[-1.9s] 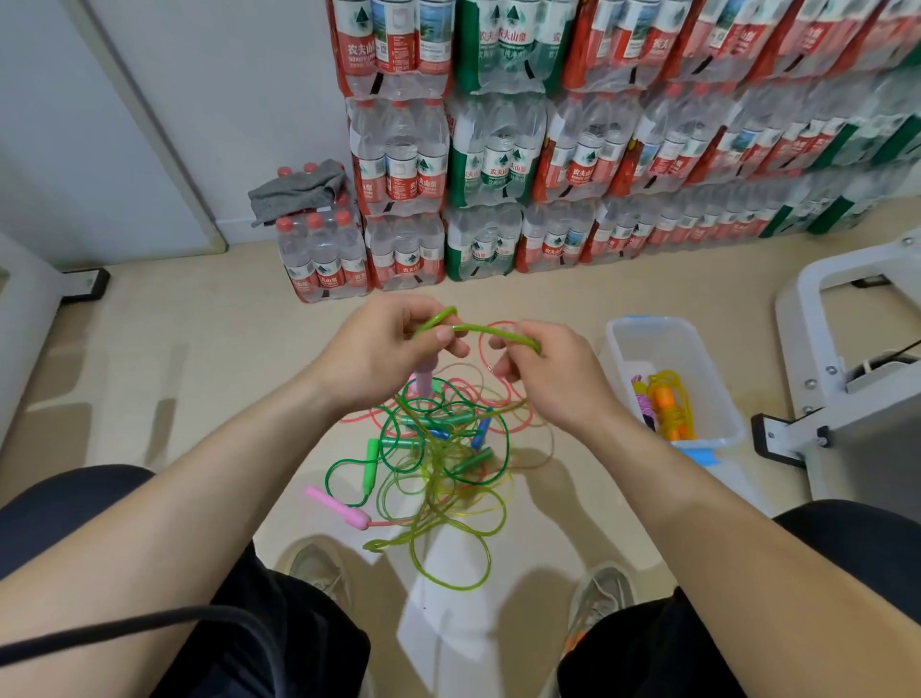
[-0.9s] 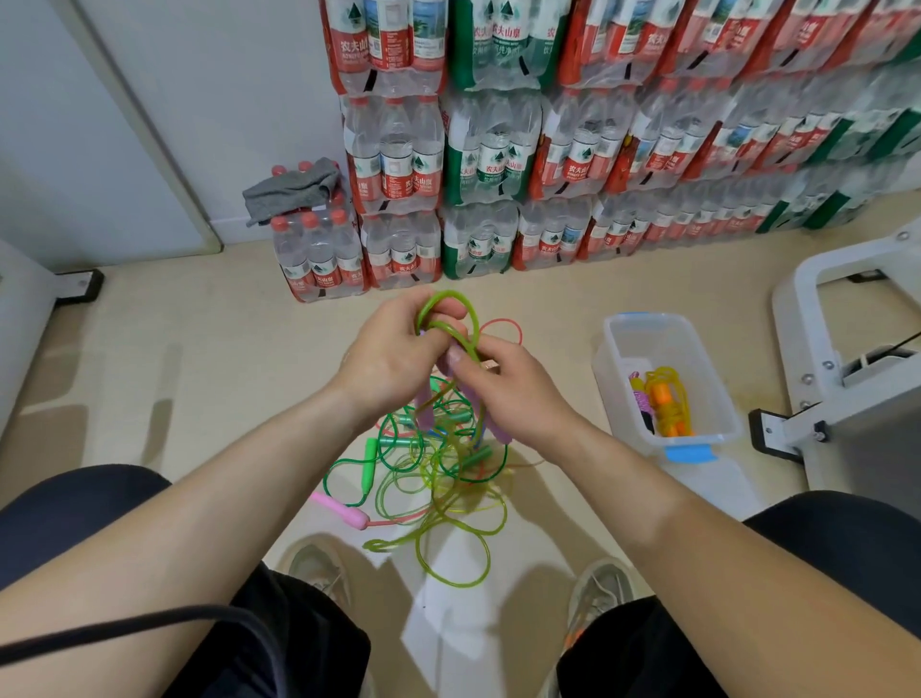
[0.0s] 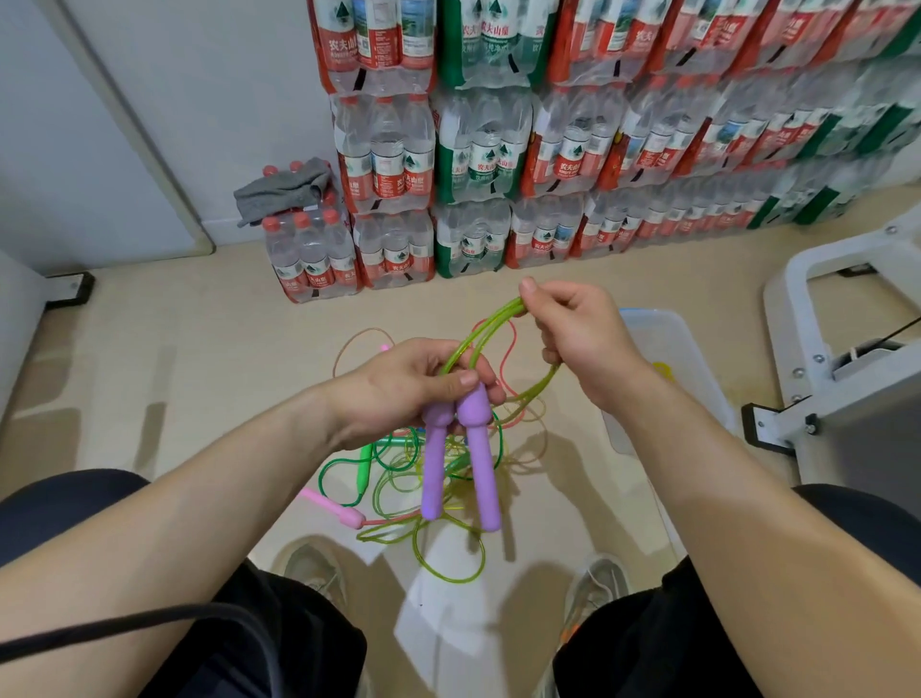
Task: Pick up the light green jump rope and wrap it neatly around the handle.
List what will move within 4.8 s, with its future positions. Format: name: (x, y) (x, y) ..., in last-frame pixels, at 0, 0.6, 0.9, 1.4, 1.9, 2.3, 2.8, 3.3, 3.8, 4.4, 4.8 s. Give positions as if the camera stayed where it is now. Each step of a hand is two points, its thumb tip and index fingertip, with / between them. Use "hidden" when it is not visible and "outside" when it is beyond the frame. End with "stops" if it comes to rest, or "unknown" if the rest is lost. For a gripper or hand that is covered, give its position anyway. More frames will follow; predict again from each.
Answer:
light green jump rope with purple handles: (463, 410) (427, 369) (423, 341) (447, 381) (437, 398) (443, 400) (445, 403) (459, 404) (444, 417) (450, 426) (453, 430)
left hand: (475, 375)/(490, 380) (394, 298)/(418, 322) (372, 282)/(392, 288) (444, 311)/(459, 326) (471, 350)/(461, 358) (482, 357)/(465, 358) (464, 343)/(448, 352) (471, 347)/(457, 354) (461, 390)/(464, 370) (467, 395)/(465, 389) (458, 399)/(464, 397)
right hand: (524, 281)/(527, 321) (448, 345)/(451, 401) (420, 362)/(407, 414) (470, 409)/(506, 413) (484, 367)/(481, 385) (461, 381)/(483, 381) (467, 365)/(485, 386) (472, 365)/(463, 358) (472, 371)/(474, 379) (478, 389)/(475, 374) (476, 390)/(467, 383)

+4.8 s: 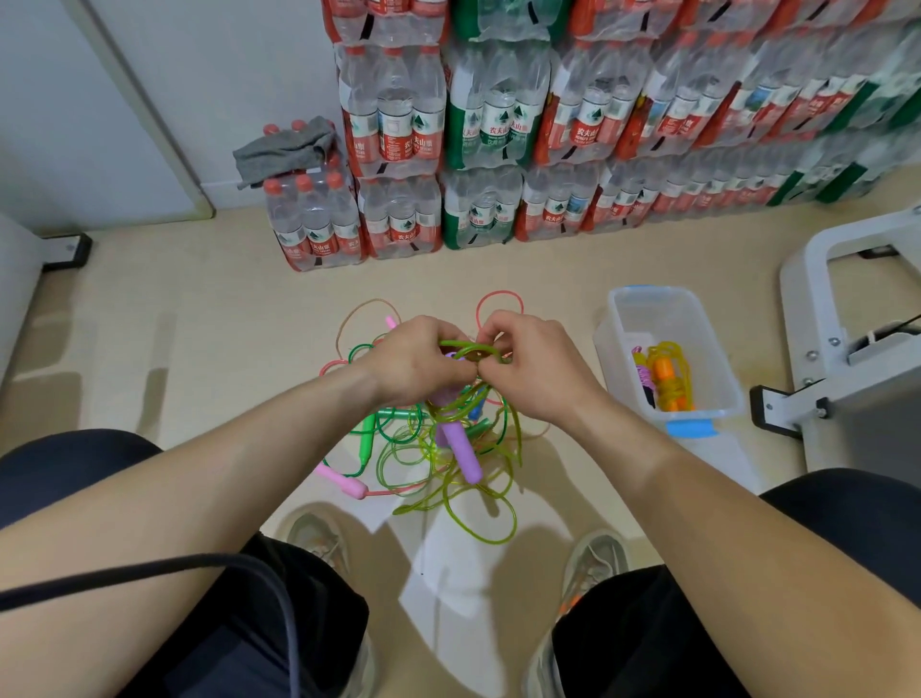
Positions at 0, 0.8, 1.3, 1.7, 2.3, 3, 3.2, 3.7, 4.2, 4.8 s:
light green jump rope with purple handles: (460, 403) (462, 401) (463, 395) (470, 396) (474, 389) (477, 375) (472, 376) (468, 386) (467, 413) (460, 426)
left hand: (467, 371)/(473, 370) (466, 357)/(468, 366) (472, 346)/(473, 352) (471, 352)/(473, 359) (475, 327)/(475, 348) (469, 324)/(476, 335) (468, 320)/(478, 333) (456, 328)/(464, 338) (459, 357)/(468, 358) (449, 372)/(454, 373)
right hand: (486, 363)/(477, 355) (487, 345)/(475, 340) (486, 339)/(480, 326) (491, 345)/(488, 334) (488, 332)/(497, 323) (497, 312)/(482, 309) (495, 316)/(478, 313) (484, 344)/(471, 333) (480, 380)/(486, 370) (467, 375)/(465, 364)

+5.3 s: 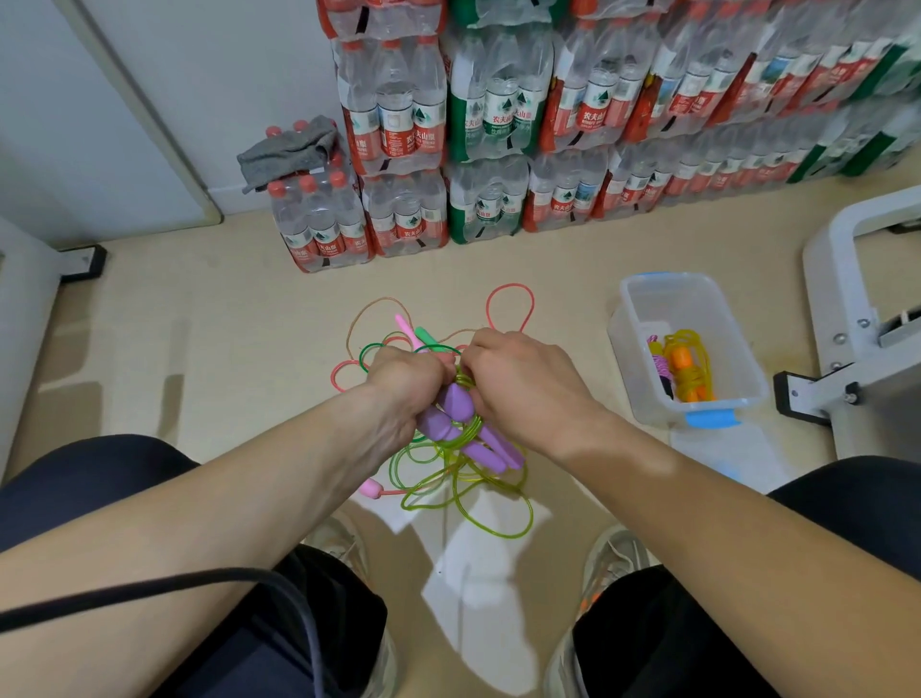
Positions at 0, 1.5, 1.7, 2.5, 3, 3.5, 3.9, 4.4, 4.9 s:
light green jump rope with purple handles: (460, 429) (464, 396) (468, 391) (482, 402) (471, 433) (483, 394) (475, 399) (480, 385) (484, 383)
left hand: (446, 374)/(451, 377) (474, 366)/(480, 337) (468, 362)/(476, 336) (478, 361)/(485, 354) (475, 382)/(467, 370) (476, 340)/(484, 332) (482, 367)/(488, 335) (478, 372)/(475, 340) (491, 397)/(459, 364)
right hand: (472, 373)/(462, 361) (482, 367)/(490, 346) (483, 362)/(494, 331) (499, 367)/(507, 344) (489, 395)/(473, 374) (518, 348)/(513, 337) (493, 363)/(491, 334) (500, 351)/(490, 310) (498, 356)/(479, 319)

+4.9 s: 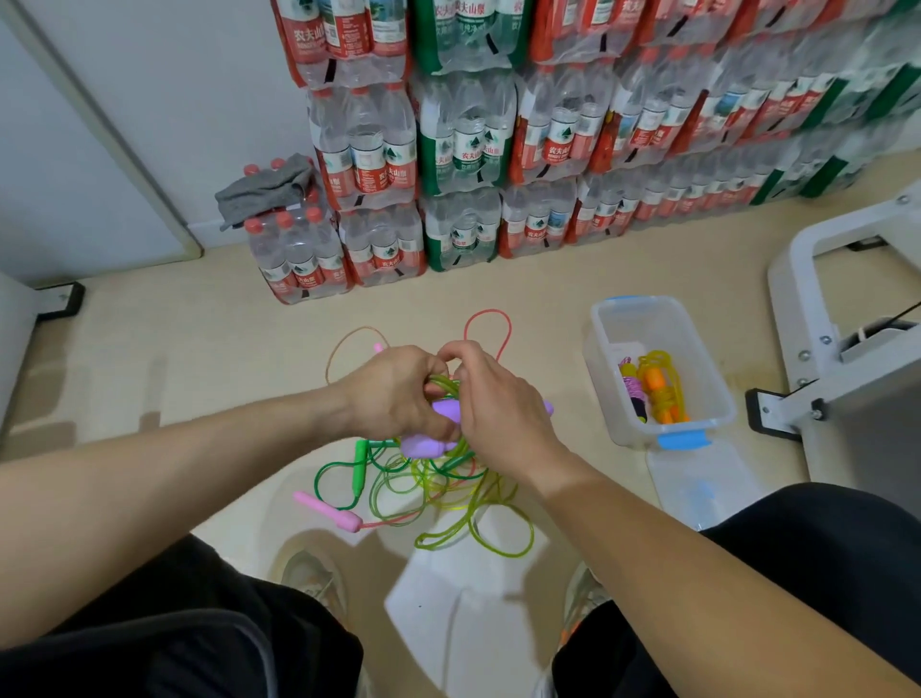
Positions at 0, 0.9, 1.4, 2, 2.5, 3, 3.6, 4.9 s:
light green jump rope with purple handles: (446, 420) (442, 435) (451, 402) (445, 451) (478, 421) (469, 438) (471, 423) (470, 427)
left hand: (454, 434)/(420, 403) (459, 377)/(409, 407) (433, 323)/(402, 375) (464, 431)/(438, 428) (425, 341)/(380, 355) (415, 388)/(441, 388) (473, 373)/(432, 411) (478, 396)/(448, 411)
right hand: (460, 393)/(440, 357) (462, 378)/(446, 371) (475, 357)/(452, 364) (479, 411)/(463, 386) (517, 384)/(492, 375) (501, 407)/(494, 377) (506, 378)/(486, 374) (497, 369)/(479, 368)

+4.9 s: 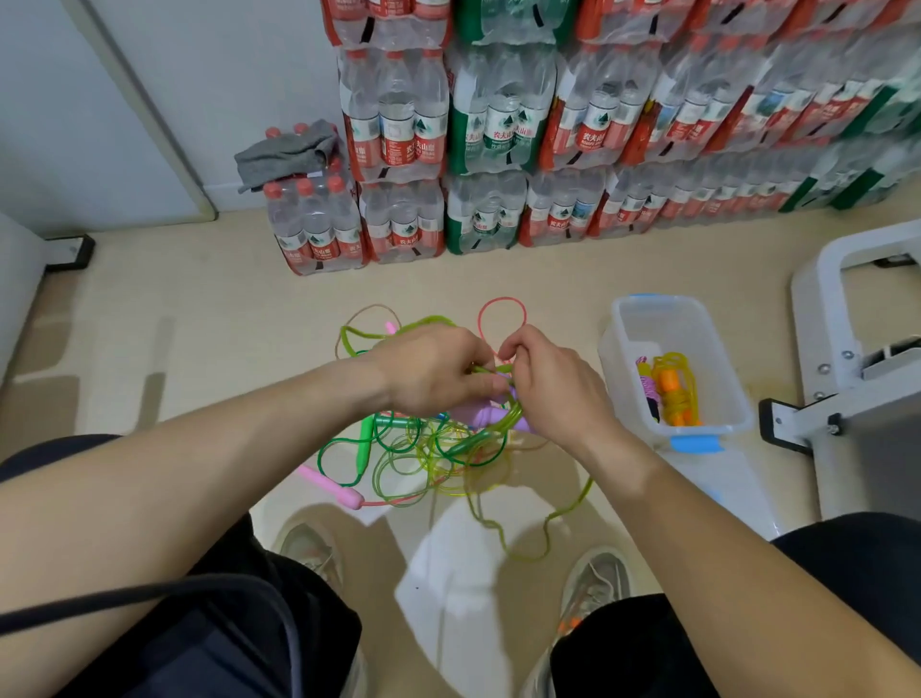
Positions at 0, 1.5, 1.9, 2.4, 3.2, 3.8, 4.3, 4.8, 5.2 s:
light green jump rope with purple handles: (492, 412) (474, 361) (476, 342) (462, 332) (437, 287) (460, 308) (461, 321) (453, 296) (452, 301)
left hand: (505, 380)/(473, 393) (517, 329)/(493, 314) (498, 320)/(485, 306) (479, 296)/(473, 293) (436, 239)/(433, 238) (468, 264)/(472, 272) (475, 287)/(462, 279) (452, 251)/(446, 256) (461, 267)/(436, 253)
right hand: (524, 354)/(504, 352) (511, 312)/(497, 294) (504, 311)/(492, 299) (523, 320)/(502, 298) (524, 317)/(530, 307) (536, 305)/(488, 303) (521, 309)/(533, 347) (536, 281)/(523, 323) (540, 279)/(524, 277)

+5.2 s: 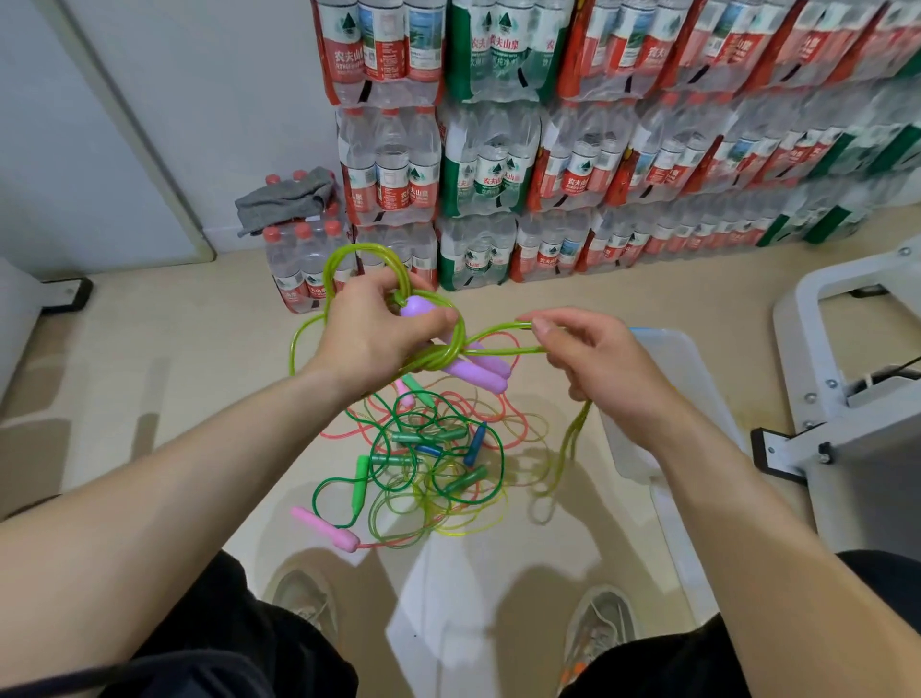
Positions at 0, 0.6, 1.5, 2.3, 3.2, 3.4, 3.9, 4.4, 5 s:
light green jump rope with purple handles: (449, 345) (472, 362) (481, 355) (486, 352) (470, 316) (470, 309) (440, 309) (408, 293) (455, 318)
left hand: (457, 314)/(433, 300) (483, 329)/(461, 310) (496, 305)/(464, 302) (501, 317)/(474, 298) (466, 284)/(443, 287) (464, 273)/(436, 276) (439, 281)/(416, 274) (397, 260)/(390, 270) (453, 282)/(431, 288)
right hand: (533, 324)/(517, 321) (520, 348)/(521, 372) (525, 351)/(504, 338) (542, 355)/(499, 367) (499, 336)/(507, 331) (443, 364)/(438, 362) (455, 378)/(468, 415) (413, 512)/(423, 518) (426, 384)/(427, 363)

